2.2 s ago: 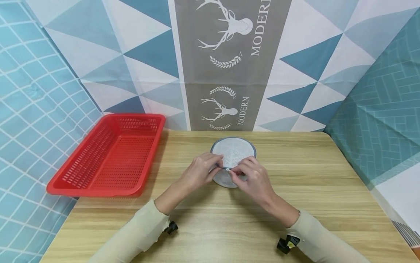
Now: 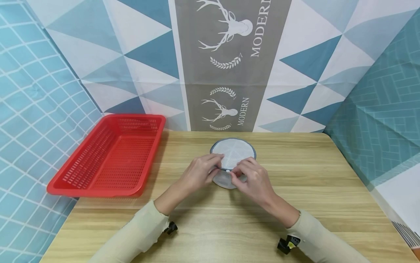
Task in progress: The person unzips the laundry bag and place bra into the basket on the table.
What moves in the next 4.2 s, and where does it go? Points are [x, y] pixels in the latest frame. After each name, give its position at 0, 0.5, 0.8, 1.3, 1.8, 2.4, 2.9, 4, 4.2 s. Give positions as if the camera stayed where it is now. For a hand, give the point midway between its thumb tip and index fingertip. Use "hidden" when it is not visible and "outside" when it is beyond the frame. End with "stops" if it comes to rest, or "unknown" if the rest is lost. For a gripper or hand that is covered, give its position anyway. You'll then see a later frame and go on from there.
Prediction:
left hand: [216, 169] [219, 170] [217, 170] [215, 169] [212, 156] [209, 155] [209, 158] [207, 154] [208, 154]

